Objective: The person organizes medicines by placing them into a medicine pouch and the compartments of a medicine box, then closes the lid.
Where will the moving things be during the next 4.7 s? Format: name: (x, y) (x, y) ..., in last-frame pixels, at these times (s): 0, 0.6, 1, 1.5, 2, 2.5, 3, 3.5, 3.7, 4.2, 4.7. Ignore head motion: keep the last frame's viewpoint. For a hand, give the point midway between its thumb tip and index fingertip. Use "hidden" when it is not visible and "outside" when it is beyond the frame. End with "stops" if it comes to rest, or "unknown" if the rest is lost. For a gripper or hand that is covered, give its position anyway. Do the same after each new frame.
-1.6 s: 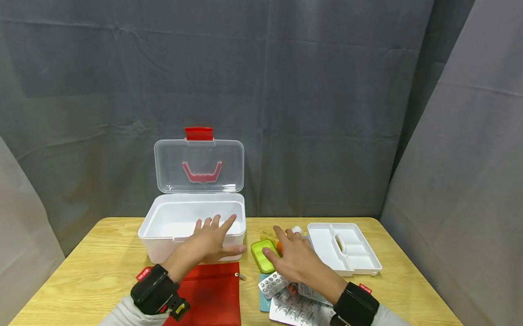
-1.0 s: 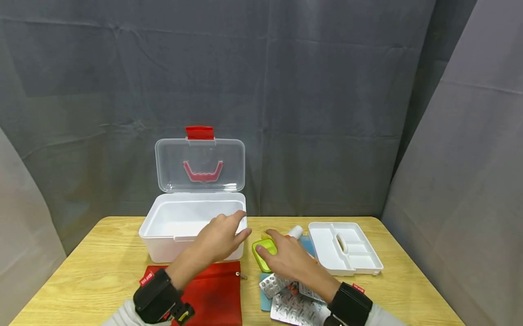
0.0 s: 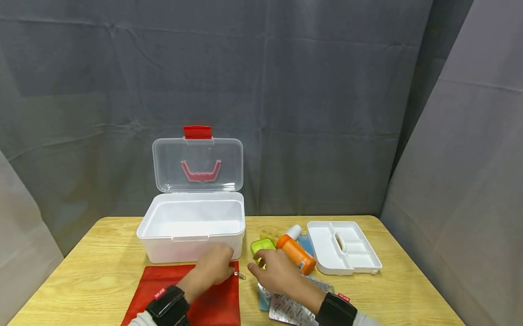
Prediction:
red zip pouch: (186, 297) (186, 298) (187, 297) (198, 292) (207, 290) (212, 292) stops
left hand: (239, 264) (240, 270) (243, 266) (248, 254) (258, 251) (267, 254) (273, 266) (275, 272) (276, 272) (267, 265) (264, 265)
right hand: (259, 261) (258, 262) (259, 262) (258, 260) (264, 258) (269, 258) stops

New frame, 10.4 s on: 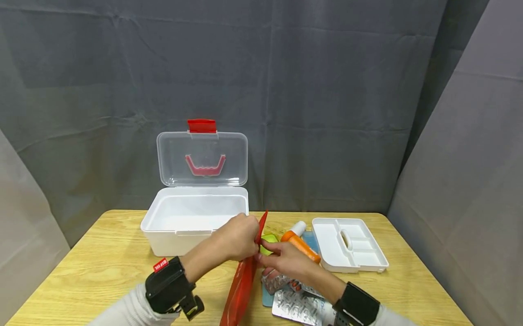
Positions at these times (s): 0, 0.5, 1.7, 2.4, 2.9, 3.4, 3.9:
blister pack of green and white capsules: (314, 292) (314, 292) (314, 292) (311, 286) (311, 277) (317, 275) (294, 253)
left hand: (261, 245) (256, 238) stops
right hand: (265, 245) (273, 247) (310, 275) (320, 287) (322, 273) (322, 260) (301, 237)

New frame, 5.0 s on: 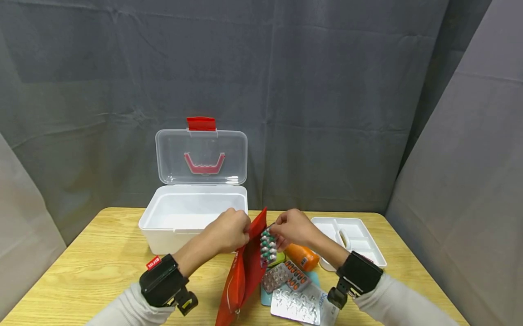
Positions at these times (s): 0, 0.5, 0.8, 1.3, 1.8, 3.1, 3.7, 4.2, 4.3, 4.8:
blister pack of green and white capsules: (268, 246) (264, 246) (262, 247) (260, 247) (259, 250) (250, 250) stops
right hand: (279, 230) (278, 234) (277, 234) (278, 234) (276, 236) (288, 272) (299, 295) (299, 295) (299, 293) (304, 283)

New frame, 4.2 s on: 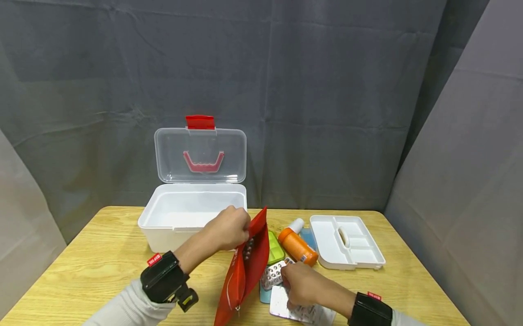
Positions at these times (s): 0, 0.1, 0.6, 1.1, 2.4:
large silver blister pack: (293, 303) (293, 304) (295, 299) (296, 279) (270, 251)
right hand: (298, 293) (298, 291) (303, 280) (300, 260) (278, 231)

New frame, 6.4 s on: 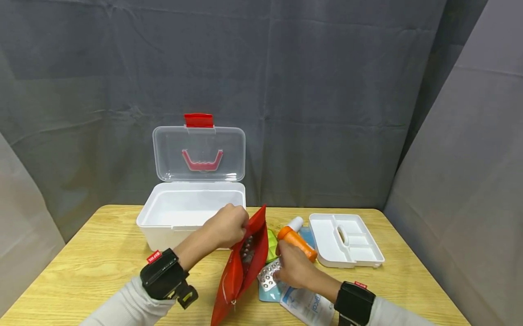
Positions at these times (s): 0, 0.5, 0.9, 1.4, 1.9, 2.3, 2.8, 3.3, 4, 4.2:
small silver blister pack of round pills: (270, 274) (271, 276) (273, 268) (281, 244) (283, 227) (278, 232) (270, 239) (263, 243) (260, 240) (259, 240)
right hand: (283, 262) (284, 265) (288, 258) (294, 236) (294, 220) (289, 225) (282, 232) (276, 232) (276, 226) (276, 226)

